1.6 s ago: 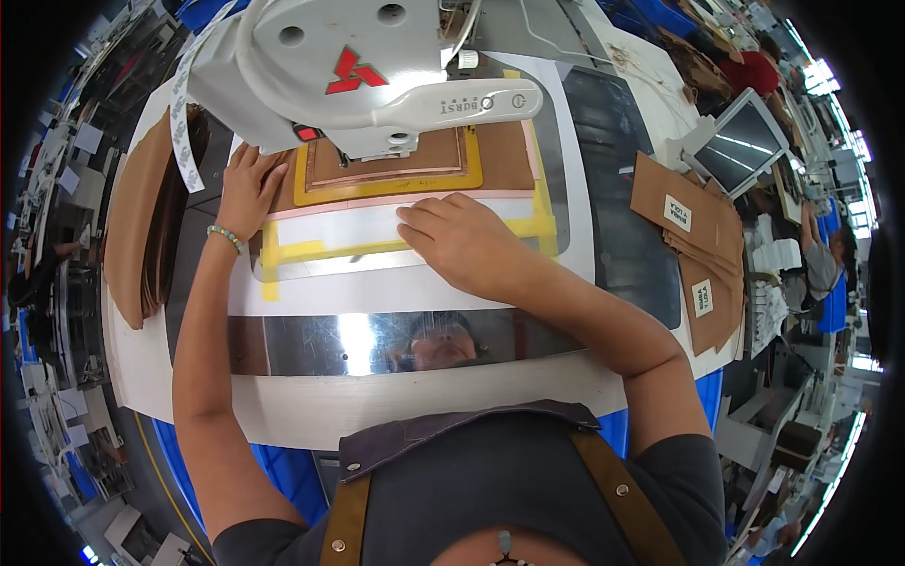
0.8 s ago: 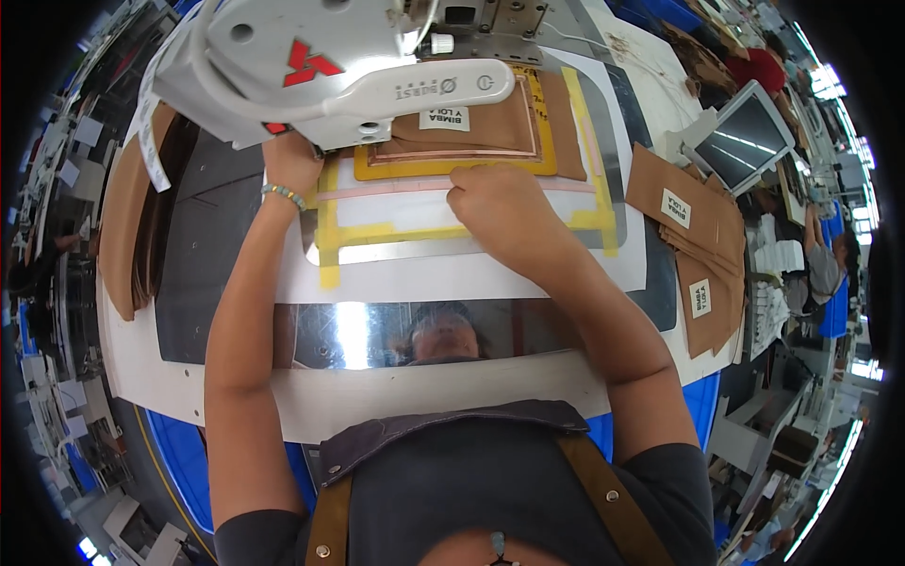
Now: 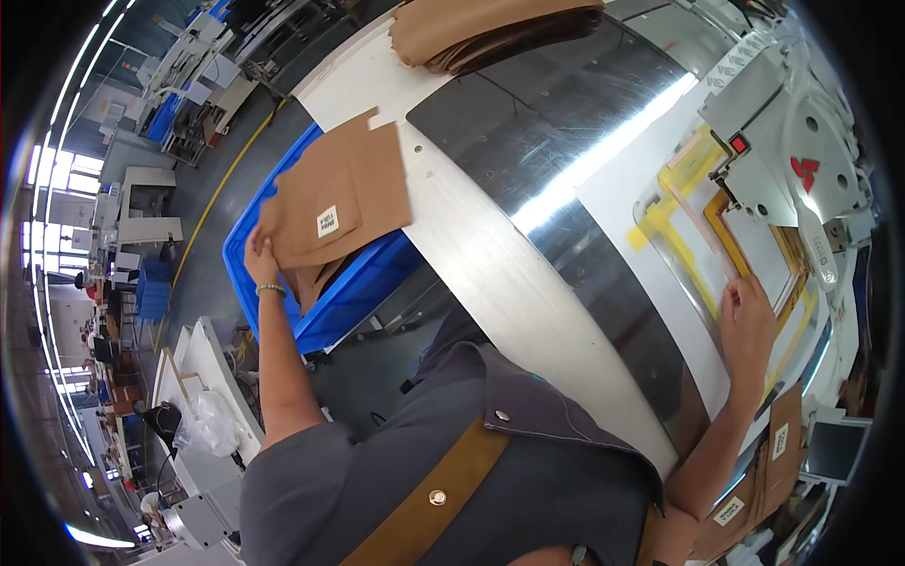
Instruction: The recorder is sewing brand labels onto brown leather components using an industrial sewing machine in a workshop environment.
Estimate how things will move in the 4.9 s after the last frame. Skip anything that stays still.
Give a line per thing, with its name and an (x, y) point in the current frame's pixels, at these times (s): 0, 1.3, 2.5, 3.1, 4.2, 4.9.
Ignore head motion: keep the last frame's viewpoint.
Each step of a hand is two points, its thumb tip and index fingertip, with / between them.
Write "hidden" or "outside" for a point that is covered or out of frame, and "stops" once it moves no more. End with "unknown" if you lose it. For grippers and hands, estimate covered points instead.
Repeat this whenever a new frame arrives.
brown leather panel with sewn labeled pocket: (337, 201) (527, 191) stops
white backing strip: hidden (753, 272) (731, 235) (769, 268) (770, 277) hidden
left hand: (274, 231)/(266, 215) (315, 111)/(312, 106) (672, 242)/(687, 204) (677, 236)/(692, 201) (676, 234)/(693, 205) (685, 243)/(696, 211)
right hand: (734, 296)/(737, 294) (758, 286)/(755, 289) (740, 243)/(734, 237) (780, 279)/(778, 277) (788, 309)/(779, 304) (741, 237)/(733, 236)

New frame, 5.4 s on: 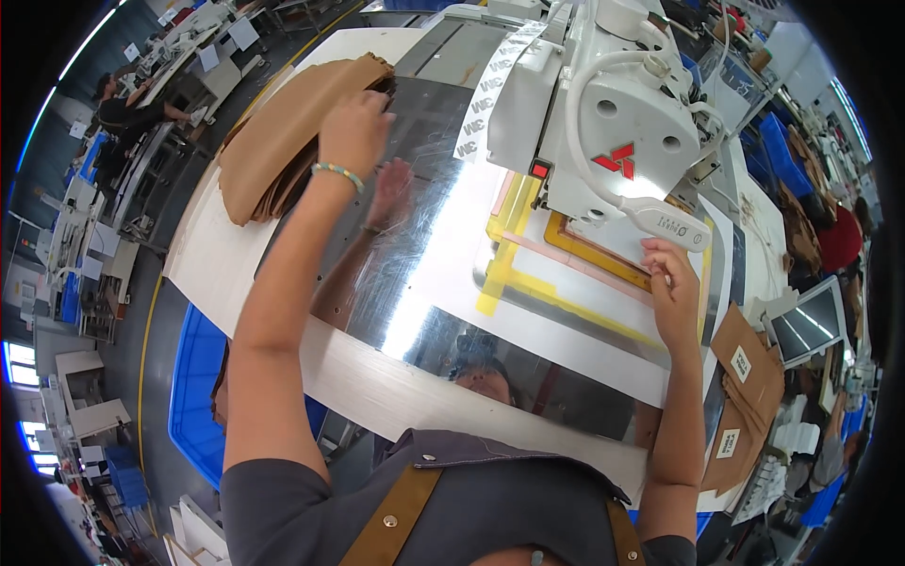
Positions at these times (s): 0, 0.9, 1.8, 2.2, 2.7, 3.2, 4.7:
large plain brown leather panel: (300, 125) (392, 178) (517, 213) (626, 240) (645, 242) (636, 242) (660, 256)
left hand: (390, 125)/(386, 108) (407, 236)/(411, 228) (353, 226)/(367, 211) (490, 226)/(514, 215) (491, 229)/(514, 218) (490, 238)/(510, 223) (484, 242)/(505, 219)
right hand: (654, 271)/(642, 258) (594, 288)/(589, 275) (577, 292)/(580, 289) (680, 322)/(681, 314) (682, 324)/(685, 313) (675, 336)/(689, 313) (761, 350)/(767, 340)

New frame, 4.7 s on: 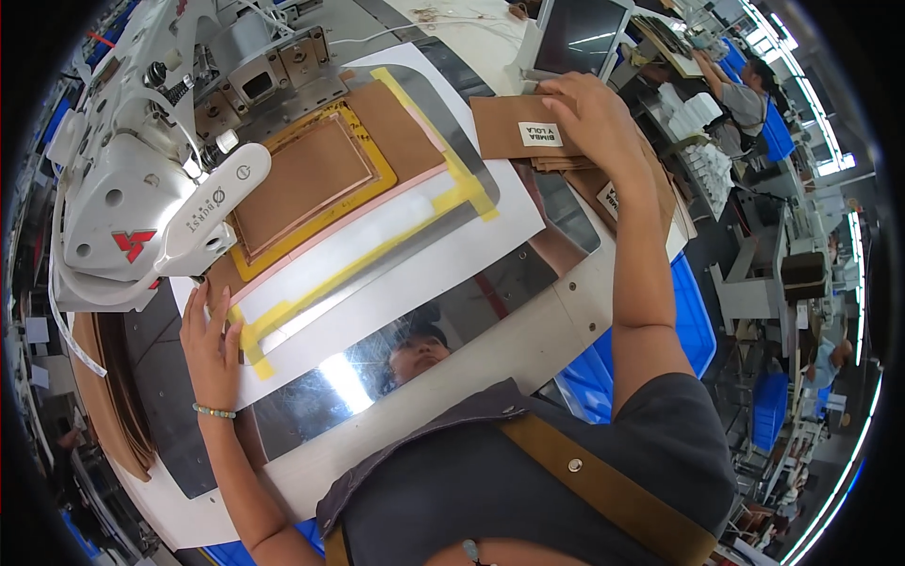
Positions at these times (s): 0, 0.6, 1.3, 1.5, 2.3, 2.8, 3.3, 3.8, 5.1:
large plain brown leather panel: (308, 184) (312, 204) stops
small brown leather pocket piece with brand label: (534, 127) (400, 101) (289, 192) (290, 194) (288, 195) (286, 194) (290, 192) stops
left hand: (233, 321)/(226, 288) (238, 319)/(225, 285) (218, 269)/(216, 252) (222, 253)/(222, 234) (226, 225)/(228, 209) (206, 229)/(208, 210) (233, 228)/(234, 199) stops
right hand: (546, 107)/(544, 92) (415, 97)/(392, 85) (303, 175)/(280, 185) (303, 177)/(282, 186) (293, 181)/(282, 189) (289, 177)/(281, 185) (292, 181)/(284, 184) (297, 182)/(288, 182) (279, 216)/(267, 217)

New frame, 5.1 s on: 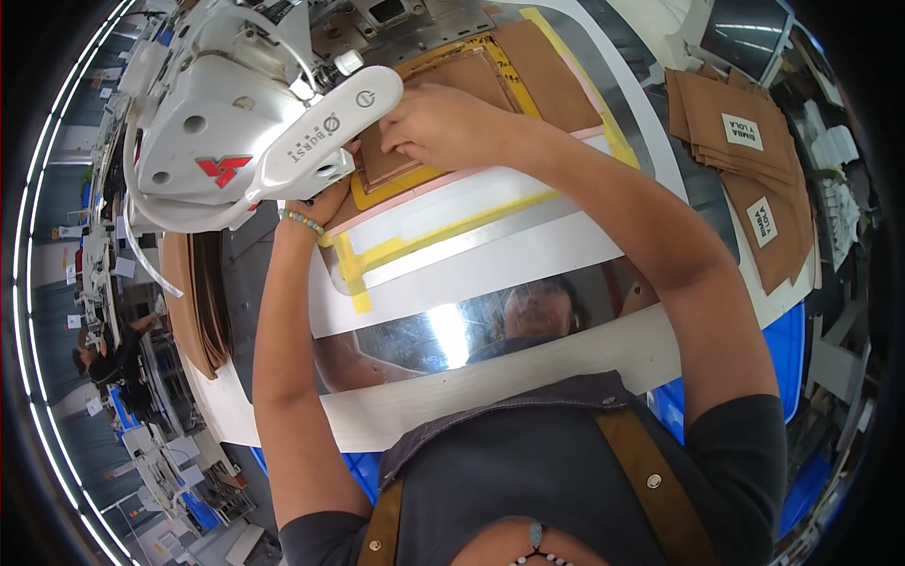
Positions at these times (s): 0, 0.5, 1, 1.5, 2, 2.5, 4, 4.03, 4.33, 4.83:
large plain brown leather panel: (544, 82) (544, 82) (544, 82) (544, 82) (544, 82) (544, 82) (448, 246) (446, 245) (439, 250) (418, 259)
small brown leather pocket piece with brand label: (428, 120) (441, 111) (438, 109) (428, 102) (419, 104) (447, 150) (466, 184) (468, 184) (456, 190) (435, 197)
left hand: (355, 146)/(356, 127) (362, 152)/(366, 128) (353, 162)/(348, 131) (313, 136)/(337, 113) (325, 155)/(327, 131) (328, 181)/(328, 166) (413, 232)/(415, 189) (415, 231)/(417, 188) (416, 231)/(413, 186) (413, 228)/(405, 189)
right hand: (410, 146)/(396, 146) (411, 169)/(381, 180) (413, 163)/(384, 177) (406, 160)/(381, 171) (390, 147)/(368, 154) (410, 154)/(384, 162) (547, 161)/(515, 137) (550, 160)/(517, 136) (542, 161)/(509, 135) (523, 164)/(490, 144)

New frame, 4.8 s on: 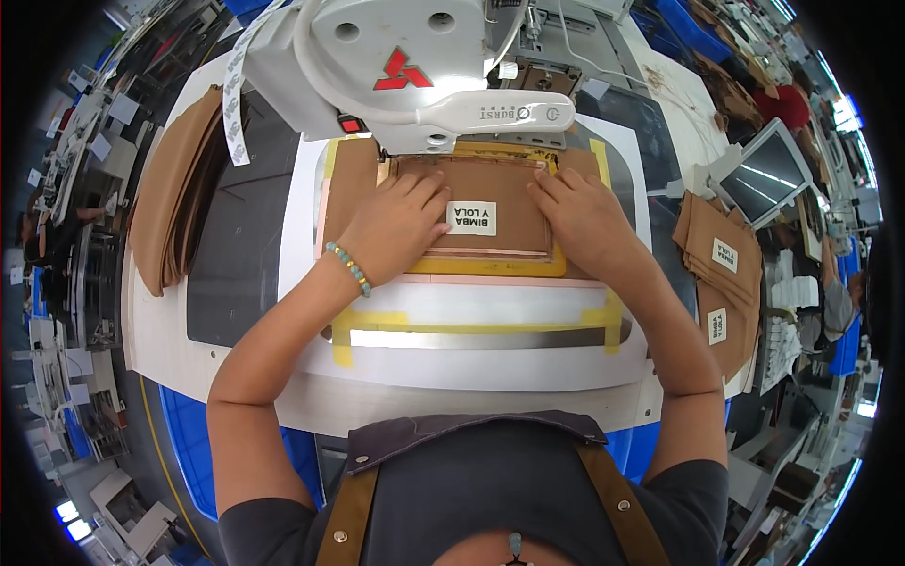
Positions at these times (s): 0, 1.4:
large plain brown leather panel: (470, 252) (372, 260)
small brown leather pocket piece with brand label: (471, 209) (366, 204)
left hand: (439, 228)/(447, 192) (397, 220)/(410, 192)
right hand: (555, 213)/(535, 187) (532, 240)/(508, 218)

